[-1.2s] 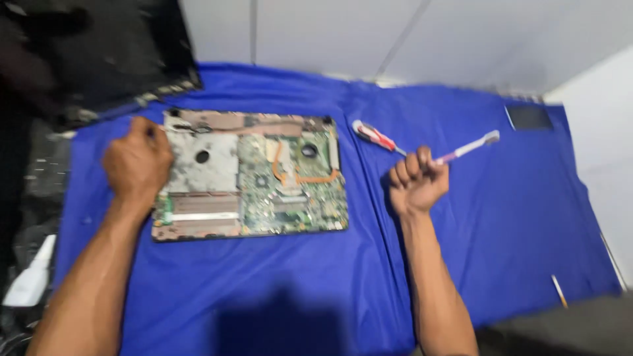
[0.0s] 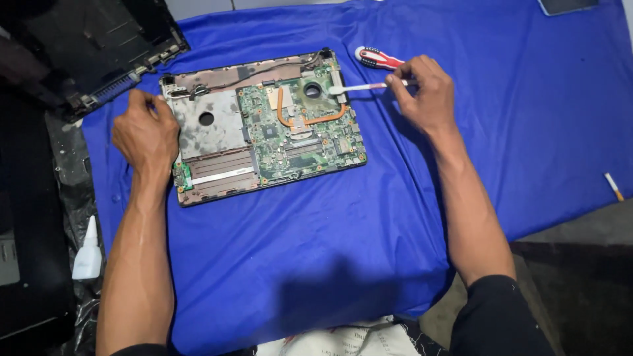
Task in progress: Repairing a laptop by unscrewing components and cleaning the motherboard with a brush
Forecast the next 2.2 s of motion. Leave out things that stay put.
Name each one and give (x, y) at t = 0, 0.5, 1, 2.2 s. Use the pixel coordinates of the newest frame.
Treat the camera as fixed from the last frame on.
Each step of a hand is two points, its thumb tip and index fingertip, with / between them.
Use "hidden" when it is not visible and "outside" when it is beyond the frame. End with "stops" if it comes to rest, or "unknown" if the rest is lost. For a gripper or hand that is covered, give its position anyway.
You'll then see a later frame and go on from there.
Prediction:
white and pink toothbrush: (372, 86) (355, 72) (372, 57) (391, 76)
right hand: (392, 74)/(399, 78) (372, 72)/(379, 70) (390, 60)/(395, 62) (414, 65)/(423, 77)

